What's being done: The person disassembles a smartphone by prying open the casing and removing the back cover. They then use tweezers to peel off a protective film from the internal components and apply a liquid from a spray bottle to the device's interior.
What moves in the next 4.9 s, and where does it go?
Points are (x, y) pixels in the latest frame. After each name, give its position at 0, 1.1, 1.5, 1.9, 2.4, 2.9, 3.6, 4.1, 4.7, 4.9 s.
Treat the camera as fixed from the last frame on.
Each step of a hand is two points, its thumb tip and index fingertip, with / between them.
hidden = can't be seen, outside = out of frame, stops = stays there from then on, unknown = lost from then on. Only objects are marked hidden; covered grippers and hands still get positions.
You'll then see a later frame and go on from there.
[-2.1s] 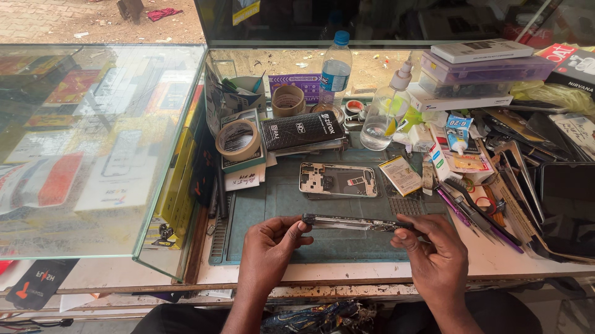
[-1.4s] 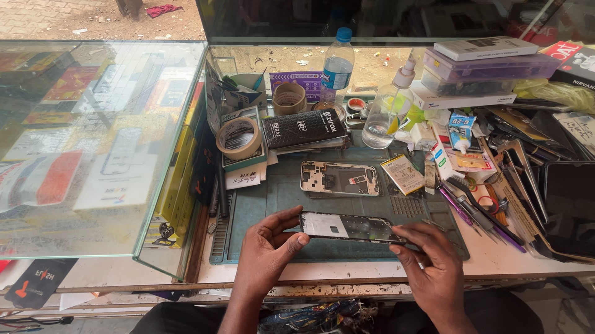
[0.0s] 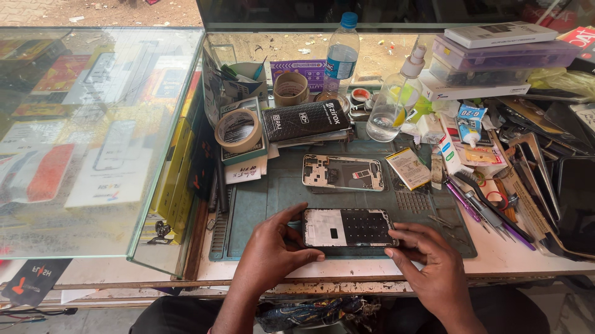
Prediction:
left hand: (323, 262)/(303, 205) (327, 259)/(310, 203) (324, 260)/(308, 206) (327, 257)/(313, 198) (324, 257)/(306, 198) (323, 256)/(308, 201) (329, 257)/(314, 214) (323, 263)/(314, 236) (329, 266)/(319, 242) (329, 267)/(320, 243)
right hand: (391, 252)/(391, 233) (394, 248)/(393, 232) (395, 249)/(393, 235) (391, 239)/(390, 216) (384, 251)/(385, 228) (385, 257)/(386, 238) (481, 213)/(482, 202) (487, 218)/(484, 212) (482, 228)/(487, 220) (491, 229)/(497, 208)

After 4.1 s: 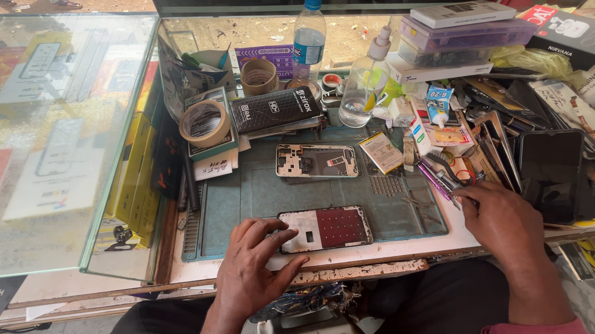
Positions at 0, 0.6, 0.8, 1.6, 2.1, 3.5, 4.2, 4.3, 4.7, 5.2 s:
phone body with silver and dark red inner plate: (324, 229) (325, 228) (326, 229) (321, 227) (310, 229) (310, 228) (319, 226) (320, 225) (323, 225) (325, 225)
silver metal tweezers: (448, 186) (452, 184) (455, 195) (354, 211) (309, 207) (312, 204) (349, 203) (358, 202) (394, 200) (408, 202)
left hand: (302, 259)/(291, 232) (309, 262)/(298, 238) (309, 263)/(298, 239) (314, 269)/(303, 239) (300, 255)/(299, 239) (305, 251)/(301, 240) stops
right hand: (464, 202)/(460, 196) (459, 212)/(464, 204) (468, 212)/(472, 192) (340, 218)/(338, 206) (296, 217)/(295, 210) (299, 210)/(300, 205) (335, 209)/(335, 206) (342, 209)/(344, 206) (375, 206)/(375, 201) (387, 205)/(389, 200)

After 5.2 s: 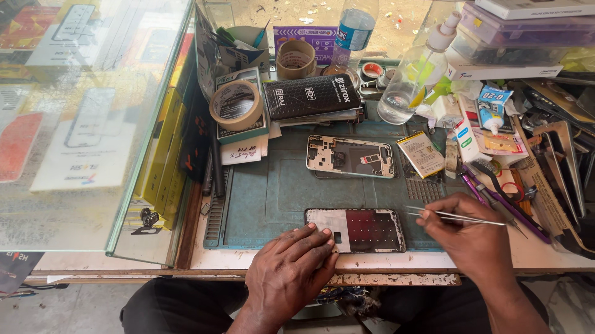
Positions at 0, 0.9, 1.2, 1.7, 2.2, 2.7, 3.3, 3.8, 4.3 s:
silver metal tweezers: (455, 216) (428, 220) (436, 202) (403, 216) (385, 209) (388, 210) (374, 209) (365, 210) (363, 210)
left hand: (334, 255)/(329, 242) (335, 259)/(337, 236) (342, 262)/(334, 227) (353, 254)/(305, 200) stops
right hand: (423, 215)/(425, 209) (405, 224)/(404, 211) (439, 224)/(429, 196) (419, 228)/(411, 211) (393, 217)/(389, 207) (397, 218)/(395, 208) (392, 219)/(385, 207) (374, 217)/(378, 210) (368, 216)/(375, 212)

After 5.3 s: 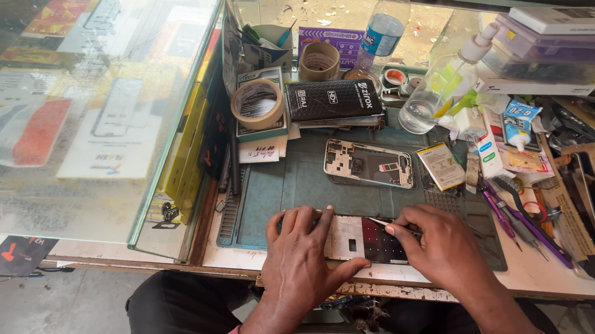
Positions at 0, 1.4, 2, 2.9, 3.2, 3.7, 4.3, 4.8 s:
silver metal tweezers: (386, 224) (376, 224) (377, 221) (369, 220) (363, 220) (365, 221) (356, 223) (356, 222)
right hand: (382, 228)/(398, 226) (369, 227)/(384, 228) (374, 226)/(387, 221) (366, 225)/(379, 221) (362, 224)/(372, 218) (367, 226)/(376, 221) (357, 224)/(371, 224) (356, 223)/(372, 224)

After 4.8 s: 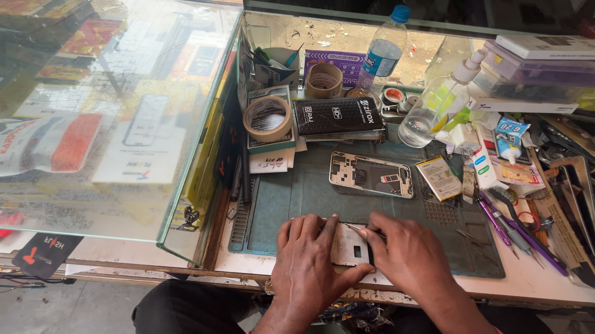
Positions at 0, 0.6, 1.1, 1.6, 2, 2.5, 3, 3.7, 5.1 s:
phone body with silver and dark red inner plate: (363, 248) (364, 248) (364, 248) (375, 247) (374, 253) (374, 253) (374, 253) (374, 253) (364, 250)
silver metal tweezers: (360, 229) (362, 228) (362, 229) (406, 237) (406, 243) (404, 243) (436, 248) (468, 244) (376, 232)
left hand: (374, 272)/(330, 217) (374, 273)/(330, 220) (374, 274)/(330, 220) (364, 253)/(334, 219) (349, 227)/(343, 233) (345, 219)/(346, 223) (306, 212)/(297, 217) (309, 217)/(311, 211) (337, 283)/(320, 225)
right hand: (360, 229)/(375, 231) (366, 230)/(380, 232) (364, 233)/(378, 235) (396, 240)/(410, 239) (401, 247)/(410, 245) (399, 246)/(409, 243) (421, 241)/(424, 238) (481, 246)/(483, 221) (356, 233)/(353, 221)

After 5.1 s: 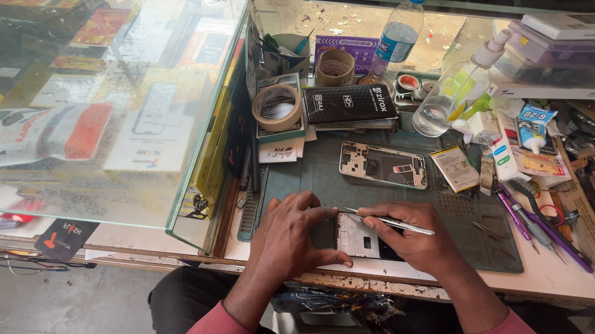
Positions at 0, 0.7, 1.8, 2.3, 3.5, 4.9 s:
silver metal tweezers: (390, 222) (396, 211) (411, 219) (399, 236) (387, 256) (453, 231)
left hand: (351, 272)/(333, 215) (351, 272)/(334, 214) (353, 275)/(334, 216) (351, 276)/(333, 216) (335, 236)/(329, 236) (359, 272)/(341, 209)
right hand: (369, 223)/(366, 211) (377, 214)/(372, 207) (389, 228)/(384, 211) (381, 236)/(373, 224) (365, 257)/(360, 243) (424, 230)/(424, 217)

